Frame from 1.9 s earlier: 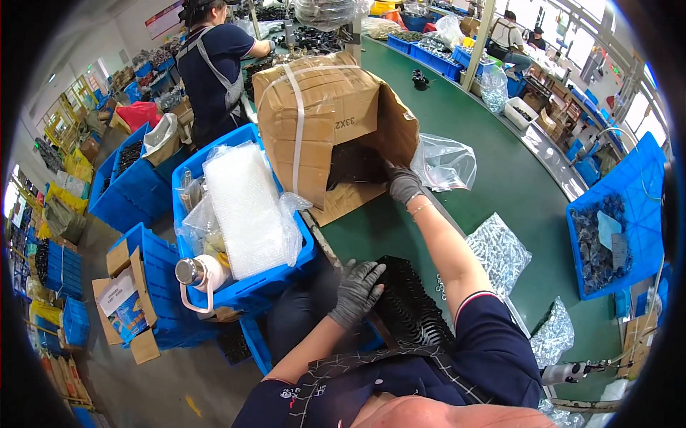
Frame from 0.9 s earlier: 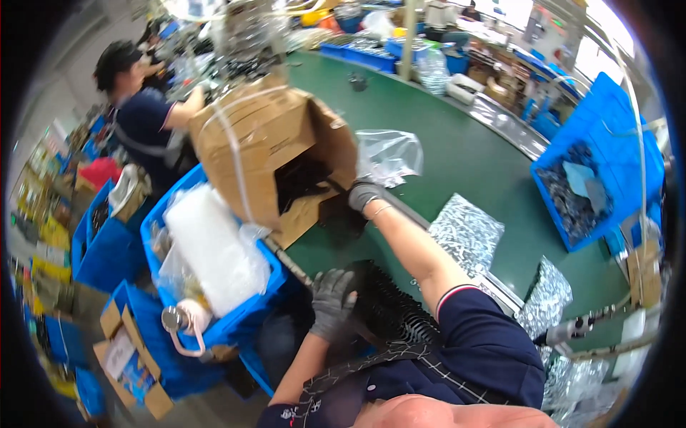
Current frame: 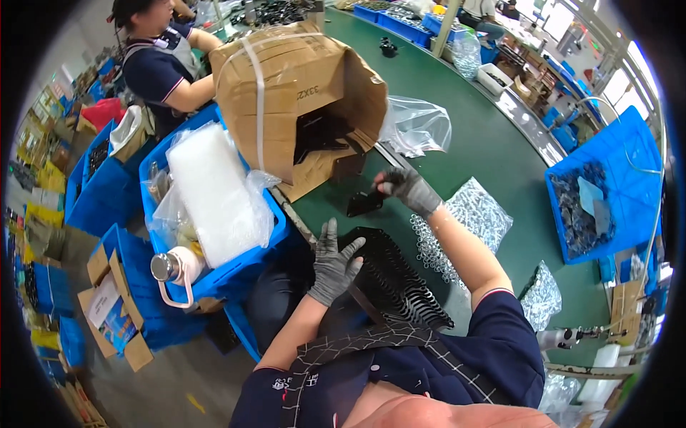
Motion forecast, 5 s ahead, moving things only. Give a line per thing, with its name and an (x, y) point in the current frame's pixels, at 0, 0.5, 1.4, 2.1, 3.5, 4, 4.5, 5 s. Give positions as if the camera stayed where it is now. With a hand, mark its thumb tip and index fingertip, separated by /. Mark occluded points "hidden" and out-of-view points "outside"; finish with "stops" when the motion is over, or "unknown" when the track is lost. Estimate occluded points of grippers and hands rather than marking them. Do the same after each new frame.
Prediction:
black metal plate: hidden hidden (317, 140) (360, 172) (359, 173) (348, 195) (350, 203) (349, 201)
left hand: (360, 257)/(359, 236) (365, 260)/(365, 238) (357, 256)/(351, 231) (356, 254)/(350, 233) (359, 254)/(351, 229) (356, 252)/(345, 226) (356, 250)/(346, 228) (352, 242)/(348, 228)
right hand: (382, 189)/(377, 182) (347, 170)/(344, 167) (333, 152)/(323, 128) (376, 188)/(371, 157) (354, 198)/(357, 190) (351, 204)/(351, 191) (357, 186)/(367, 169) (367, 206)/(352, 193)

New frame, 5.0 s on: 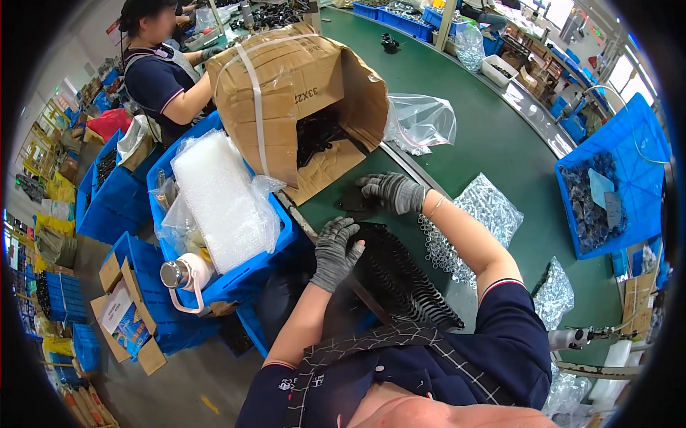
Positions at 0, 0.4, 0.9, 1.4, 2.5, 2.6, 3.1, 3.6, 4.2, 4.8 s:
black metal plate: (356, 200) (349, 203) (345, 212) (341, 217) hidden hidden hidden hidden hidden hidden
black metal plate: hidden hidden hidden hidden hidden hidden (383, 195) (383, 195) (383, 195) (397, 205)
left hand: (360, 242)/(356, 228) (358, 243)/(352, 229) (357, 244)/(351, 228) (353, 239)/(340, 221) (353, 242)/(349, 226) (353, 241)/(348, 226) (353, 235)/(348, 222) (374, 259)/(367, 244) (369, 265)/(364, 247) (373, 266)/(367, 246)
right hand: (374, 204)/(358, 191) (368, 202)/(351, 193) (354, 205)/(335, 199) (355, 224)/(340, 214) (314, 175)/(299, 163) (323, 184)/(305, 169) (366, 211)/(356, 204) (380, 248)/(378, 241) (340, 208)/(331, 191) (405, 185)/(389, 174)

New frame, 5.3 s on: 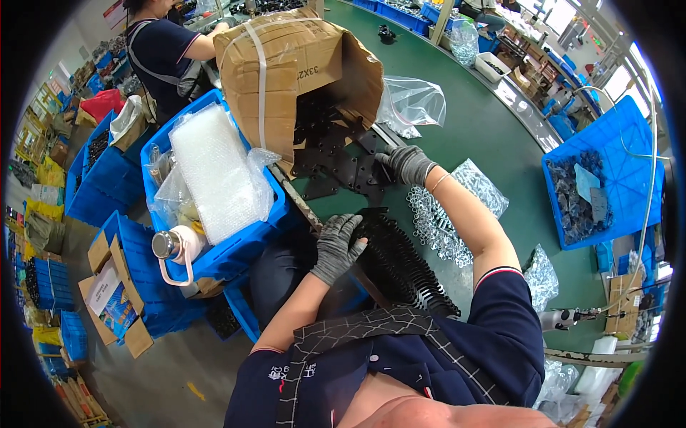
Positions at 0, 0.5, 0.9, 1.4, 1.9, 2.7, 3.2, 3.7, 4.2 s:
black metal plate: (386, 169) (384, 168) (385, 161) (375, 180) (363, 205) hidden hidden hidden hidden
black metal plate: (345, 168) (345, 168) (345, 168) (345, 168) (345, 168) (345, 168) (353, 180) hidden hidden
left hand: (364, 239)/(357, 218) (364, 241)/(357, 222) (369, 236)/(361, 217) (369, 239)/(358, 217) (366, 235)/(352, 212) (367, 236)/(354, 207) (364, 232)/(352, 205) (367, 234)/(355, 206) (364, 234)/(349, 206)
right hand: (399, 169)/(389, 159) (397, 168)/(375, 153) (407, 157)/(401, 147) (387, 175)/(373, 168) (379, 192)/(368, 184) (359, 211)/(355, 198) (351, 171)/(352, 164) (366, 175)/(359, 155) (356, 172)/(362, 161)

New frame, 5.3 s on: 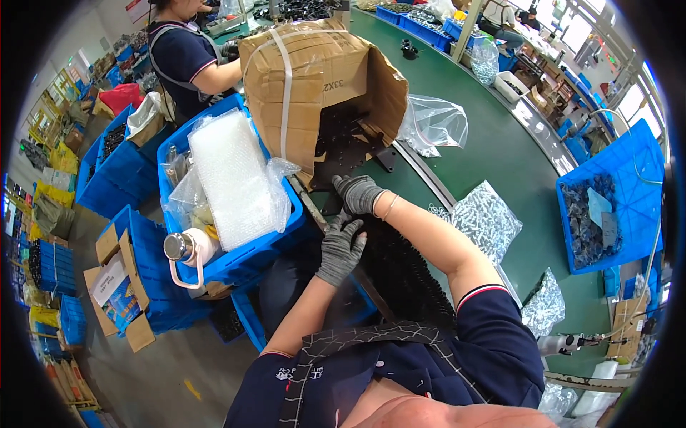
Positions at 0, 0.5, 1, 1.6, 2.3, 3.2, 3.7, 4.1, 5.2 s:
black metal plate: (336, 200) (348, 207) hidden hidden hidden hidden hidden hidden hidden
black metal plate: hidden hidden hidden (336, 162) (336, 162) (336, 162) (342, 182) hidden hidden
left hand: (364, 235)/(359, 222) (359, 232)/(359, 221) (365, 232)/(363, 218) (368, 231)/(365, 213) (365, 230)/(359, 211) (361, 230)/(355, 211) (360, 224)/(347, 206) (367, 227)/(355, 208) (356, 215)/(353, 206)
right hand: (345, 207)/(337, 183) (354, 212)/(345, 190) (337, 179)/(336, 165) (366, 169)/(348, 154) (362, 193)/(354, 184) (366, 205)/(363, 198) (353, 191)/(350, 177) (379, 166)/(386, 154) (397, 173)/(395, 168)

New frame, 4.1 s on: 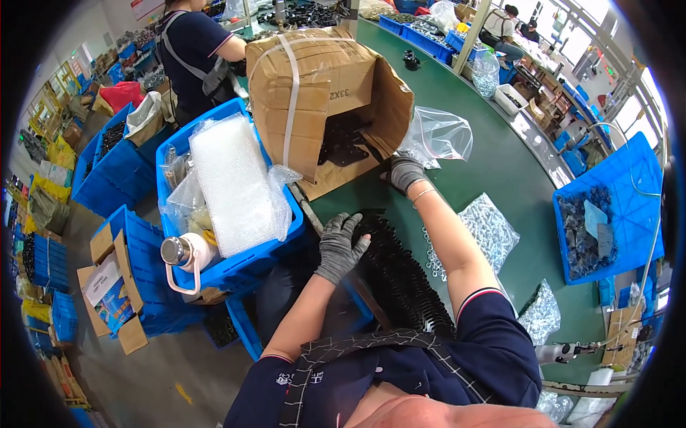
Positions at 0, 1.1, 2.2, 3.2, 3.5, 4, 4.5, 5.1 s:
black metal plate: (388, 173) (396, 170) (385, 229) hidden hidden hidden hidden hidden
black metal plate: hidden hidden hidden hidden (332, 151) (353, 171) (355, 172) (356, 192)
left hand: (367, 238)/(356, 219) (356, 225)/(353, 216) (383, 250)/(369, 231) (362, 232)/(361, 226) stops
right hand: (380, 177)/(387, 165) (398, 184)/(396, 179) (394, 215)/(368, 212) (348, 162)/(356, 137) (337, 159)/(338, 137) (366, 182)/(363, 170) (368, 187)/(369, 165) (374, 197)/(372, 190)

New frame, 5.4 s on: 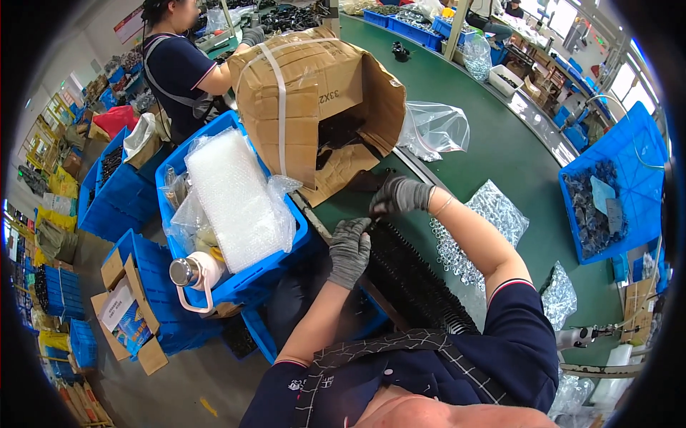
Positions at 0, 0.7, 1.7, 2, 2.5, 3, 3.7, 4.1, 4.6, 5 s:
black metal plate: (364, 182) (370, 192) (373, 214) hidden hidden hidden hidden hidden hidden hidden
black metal plate: hidden hidden hidden (324, 171) (364, 189) hidden hidden hidden hidden hidden
black metal plate: hidden hidden hidden hidden hidden (321, 180) (359, 179) (368, 168) (386, 180) (378, 183)
left hand: (366, 233)/(362, 229) (366, 228)/(356, 213) (357, 225)/(356, 215) (366, 231)/(363, 221) (362, 229)/(358, 218) (359, 226)/(356, 218) (357, 223)/(355, 213) (359, 223)/(359, 216) (359, 225)/(360, 217) (359, 222)/(352, 204)
right hand: (383, 208)/(375, 202) (390, 200)/(380, 185) (383, 202)/(371, 200) (323, 175)/(316, 158) (363, 181)/(362, 185) (316, 191)/(316, 182) (373, 175)/(369, 170) (376, 167)/(369, 155) (398, 185)/(385, 167) (383, 191)/(382, 180)

